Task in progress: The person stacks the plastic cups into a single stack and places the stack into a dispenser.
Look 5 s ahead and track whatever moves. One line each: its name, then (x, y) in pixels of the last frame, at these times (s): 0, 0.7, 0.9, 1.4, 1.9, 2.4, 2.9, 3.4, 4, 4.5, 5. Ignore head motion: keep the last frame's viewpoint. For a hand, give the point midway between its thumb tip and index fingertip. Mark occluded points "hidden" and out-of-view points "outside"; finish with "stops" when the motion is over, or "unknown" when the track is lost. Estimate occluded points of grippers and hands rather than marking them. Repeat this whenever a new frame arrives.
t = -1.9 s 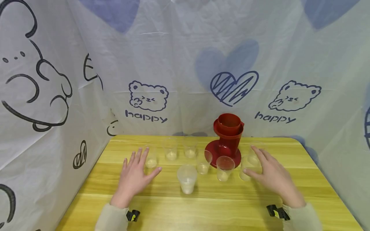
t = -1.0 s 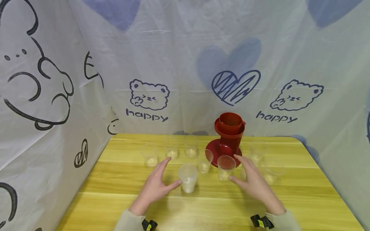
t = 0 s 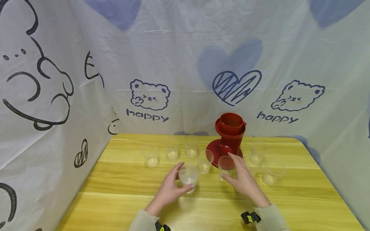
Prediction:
clear plastic cup: (226, 167) (226, 168) (226, 168) (224, 170) (224, 171) (224, 172) (221, 173) (210, 165) (197, 163) (192, 166) (191, 167)
right hand: (221, 161) (223, 159) (223, 159) (222, 161) (222, 163) (223, 163) (218, 164) (209, 158) (198, 156) (193, 158) (191, 159)

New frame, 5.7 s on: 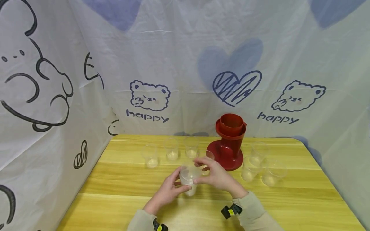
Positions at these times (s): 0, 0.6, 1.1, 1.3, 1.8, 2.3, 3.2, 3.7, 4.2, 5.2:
right hand: (191, 167) (191, 169) (191, 171) (191, 171) (192, 171) (201, 164) (206, 154) (205, 155) (205, 155) (209, 155)

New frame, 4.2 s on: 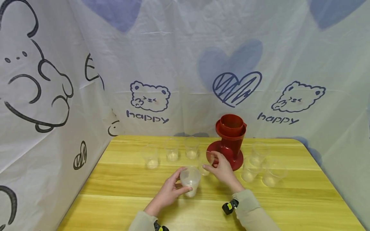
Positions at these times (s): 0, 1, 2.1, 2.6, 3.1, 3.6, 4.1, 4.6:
clear plastic cup: (206, 163) (210, 165) (197, 161) (194, 163) (191, 167) (191, 173) (191, 177) (191, 179)
right hand: (205, 156) (209, 156) (200, 154) (195, 156) (193, 159) (191, 165) (191, 168) (191, 170)

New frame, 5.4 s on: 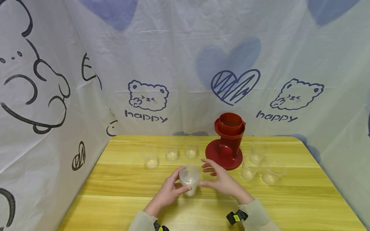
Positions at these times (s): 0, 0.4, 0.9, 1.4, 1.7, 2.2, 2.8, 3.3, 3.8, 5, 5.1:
clear plastic cup: (249, 167) (249, 167) (249, 167) (249, 167) (248, 167) (244, 168) (244, 168) (243, 168) (243, 169) (226, 159) (224, 159)
right hand: (198, 168) (214, 164) (235, 153) (240, 152) (240, 154) (240, 156) (241, 159) (241, 160) (240, 161) (224, 153) (222, 151)

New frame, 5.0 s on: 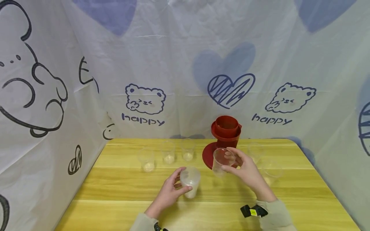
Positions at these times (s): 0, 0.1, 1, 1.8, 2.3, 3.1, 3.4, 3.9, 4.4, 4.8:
clear plastic cup: (223, 161) (220, 161) (199, 161) (192, 172) (191, 176) (190, 180) stops
right hand: (221, 155) (219, 154) (198, 155) (193, 163) (192, 167) (193, 171) (193, 171) (194, 171) (204, 169) (226, 163)

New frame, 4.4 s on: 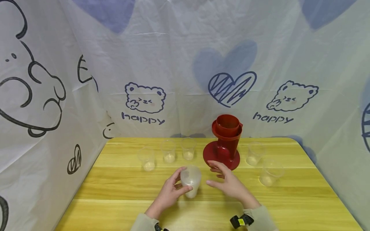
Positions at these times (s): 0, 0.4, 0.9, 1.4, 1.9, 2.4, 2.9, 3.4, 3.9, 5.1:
clear plastic cup: (271, 173) (271, 173) (271, 173) (271, 173) (271, 173) (269, 173) (270, 174) (261, 174) (246, 168) (211, 163)
right hand: (205, 168) (227, 162) (255, 155) (265, 158) (266, 160) (266, 162) (266, 163) (258, 162) (244, 159) (209, 156)

